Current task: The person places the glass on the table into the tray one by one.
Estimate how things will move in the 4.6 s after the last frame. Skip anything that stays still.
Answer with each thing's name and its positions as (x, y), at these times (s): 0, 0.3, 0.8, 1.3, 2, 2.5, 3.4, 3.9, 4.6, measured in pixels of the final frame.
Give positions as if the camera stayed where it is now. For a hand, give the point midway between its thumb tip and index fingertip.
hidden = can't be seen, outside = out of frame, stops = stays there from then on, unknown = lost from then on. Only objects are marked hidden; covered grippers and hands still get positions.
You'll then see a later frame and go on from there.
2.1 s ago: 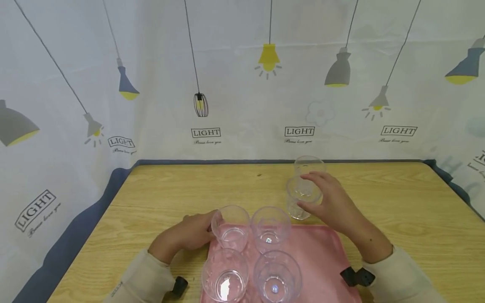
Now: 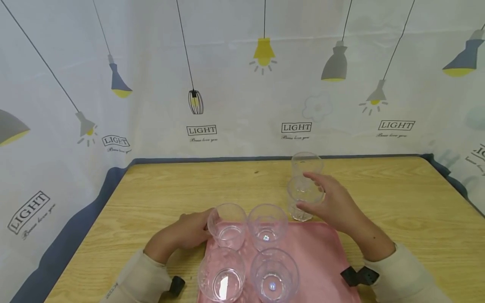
clear plastic glass: (305, 198) (305, 198) (305, 198) (305, 198) (305, 198) (306, 198) (307, 209) (307, 216) (309, 221)
right hand: (299, 187) (299, 187) (300, 186) (301, 186) (300, 188) (301, 189) (300, 201) (301, 210) (304, 215)

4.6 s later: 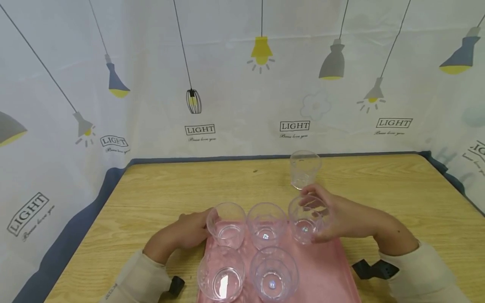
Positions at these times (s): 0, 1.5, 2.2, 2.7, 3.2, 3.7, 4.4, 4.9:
clear plastic glass: (305, 169) (305, 169) (305, 169) (304, 170) (306, 170) (312, 174) (331, 186) (341, 195)
right hand: (303, 213) (310, 165) (307, 158) (305, 158) (304, 161) (310, 164) (328, 175) (339, 183)

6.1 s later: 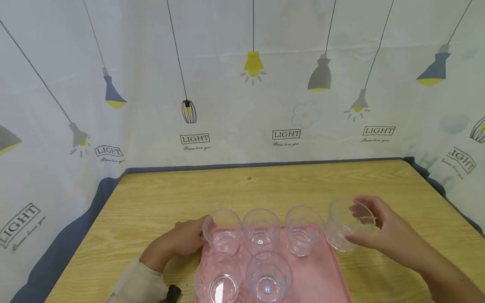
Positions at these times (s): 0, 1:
clear plastic glass: (349, 223) (336, 270)
right hand: (345, 212) (329, 261)

